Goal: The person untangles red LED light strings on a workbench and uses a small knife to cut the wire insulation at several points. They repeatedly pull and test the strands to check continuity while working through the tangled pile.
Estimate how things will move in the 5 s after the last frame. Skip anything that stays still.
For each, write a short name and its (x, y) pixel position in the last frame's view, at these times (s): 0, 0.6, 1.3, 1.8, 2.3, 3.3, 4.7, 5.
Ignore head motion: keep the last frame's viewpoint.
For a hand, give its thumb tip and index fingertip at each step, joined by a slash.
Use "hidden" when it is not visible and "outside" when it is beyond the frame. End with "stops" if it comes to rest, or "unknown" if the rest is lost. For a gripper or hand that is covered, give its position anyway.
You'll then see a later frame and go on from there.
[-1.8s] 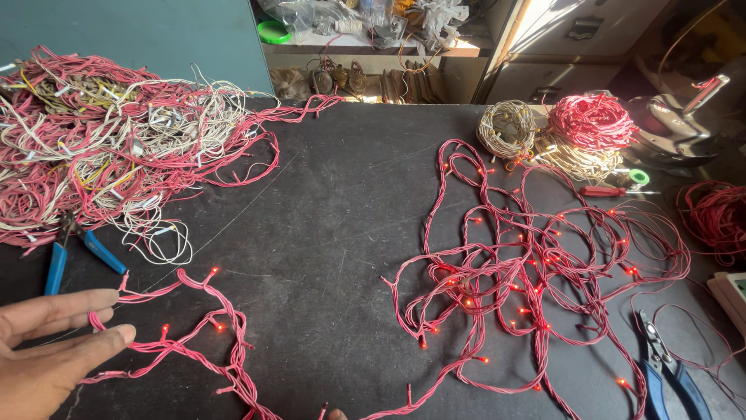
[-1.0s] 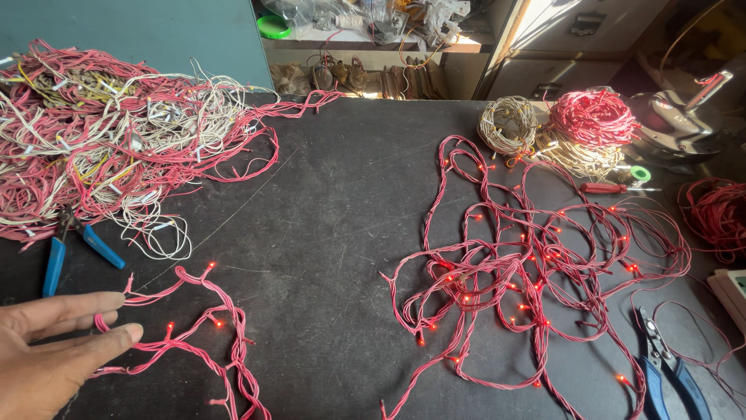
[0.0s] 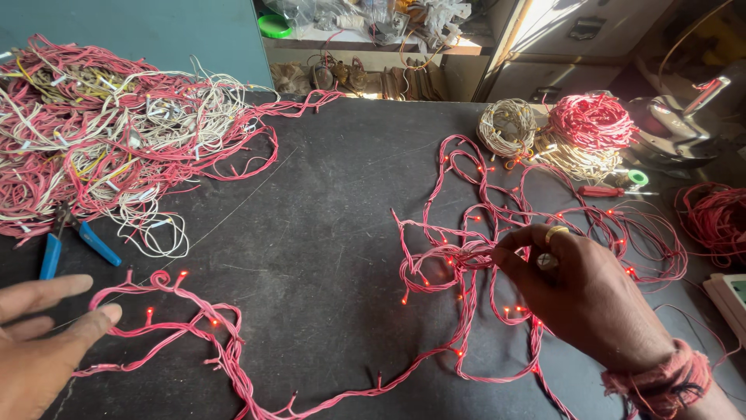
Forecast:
lit red LED light string: (480, 253) (493, 242) (486, 261) (483, 259) (486, 261) (490, 261) (485, 259) (485, 258)
small clear-handled knife-like tool: (547, 262) (566, 248) (553, 270) (494, 319) (515, 370) (443, 379) (464, 333) (466, 331)
left hand: (111, 317)/(79, 286) (419, 359)/(412, 326) (219, 397)/(225, 377) (250, 405)/(244, 396) outside/(271, 406) (390, 364)/(379, 361) (390, 351)/(391, 361) (393, 349)/(393, 366)
right hand: (500, 263)/(505, 261) (513, 235)/(515, 240) (501, 277)/(507, 281) (450, 326)/(443, 303) (415, 361)/(381, 332) (410, 397)/(418, 390) (525, 310)/(492, 329) (512, 306)/(477, 330)

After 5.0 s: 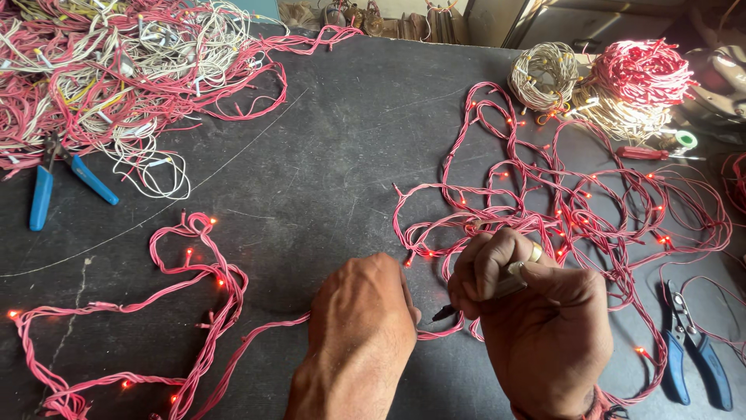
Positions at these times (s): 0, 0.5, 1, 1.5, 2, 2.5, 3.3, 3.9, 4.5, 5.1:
left hand: (404, 308)/(403, 324) (405, 310)/(402, 322) (405, 311)/(396, 318) (407, 312)/(397, 320) (404, 308)/(398, 320) (404, 307)/(395, 316) (407, 311)/(392, 317) (405, 310)/(391, 319) (413, 310)/(392, 303) (411, 312)/(391, 309)

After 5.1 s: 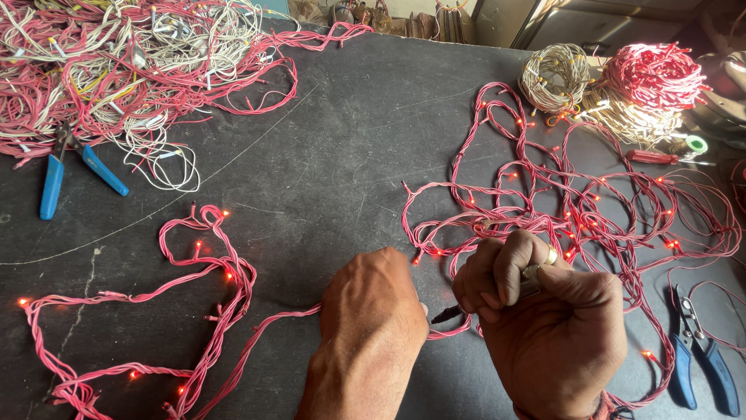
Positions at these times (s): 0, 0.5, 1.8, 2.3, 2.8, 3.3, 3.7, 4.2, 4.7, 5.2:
lit red LED light string: (521, 218) (521, 219) (519, 217) (503, 225) (505, 222) (529, 219) (505, 241) (491, 247) (497, 243) (490, 233)
small clear-handled knife-like tool: (492, 294) (494, 292) (531, 270) (557, 244) (558, 239) (588, 223) (600, 224) (569, 252) (485, 313) (535, 272)
left hand: (418, 310)/(397, 307) (412, 309)/(396, 317) (391, 319)/(387, 312) (426, 268)/(412, 262) (458, 268)/(438, 263) (407, 301)/(393, 292) (321, 326)/(314, 317) (297, 324)/(296, 319) (308, 325)/(303, 319) (291, 331)/(285, 321)
right hand: (563, 270)/(517, 302) (557, 267)/(503, 290) (489, 281)/(506, 275) (513, 246)/(517, 228) (522, 233)/(523, 211) (546, 212)/(546, 199) (569, 218)/(565, 211) (515, 258)/(509, 244) (444, 326)/(433, 314) (499, 280)/(479, 260)

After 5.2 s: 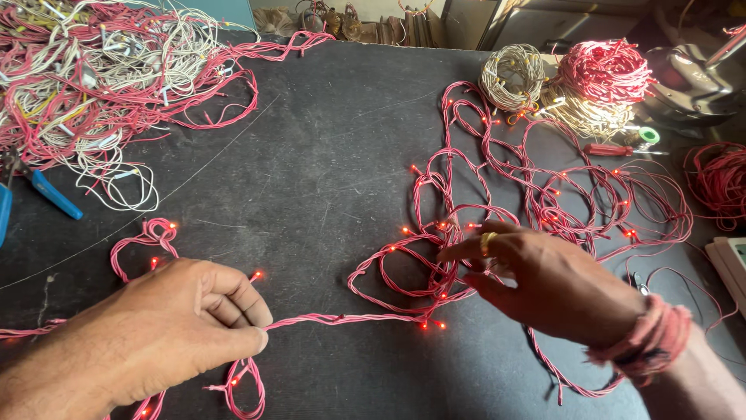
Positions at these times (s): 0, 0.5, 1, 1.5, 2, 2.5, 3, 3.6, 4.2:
lit red LED light string: (455, 233) (475, 240) (461, 224) (467, 230) (487, 218) (501, 229) (490, 230) (471, 244) (472, 239)
small clear-handled knife-like tool: (499, 268) (545, 241) (499, 258) (480, 289) (524, 258) (456, 279) (456, 290) (442, 317) (439, 303)
left hand: (260, 345)/(255, 335) (205, 353)/(201, 339) (240, 308)/(237, 277) (360, 337)/(347, 327) (281, 375)/(272, 359) (260, 389)/(247, 370) (266, 402)/(263, 337) (357, 370)/(350, 331) (350, 313)/(346, 309)
right hand: (465, 279)/(445, 260) (508, 250)/(497, 233) (459, 268)/(457, 254) (446, 313)/(448, 294) (490, 273)/(502, 262) (430, 275)/(412, 252) (439, 283)/(415, 279) (420, 315)/(401, 312) (409, 301)/(415, 295)

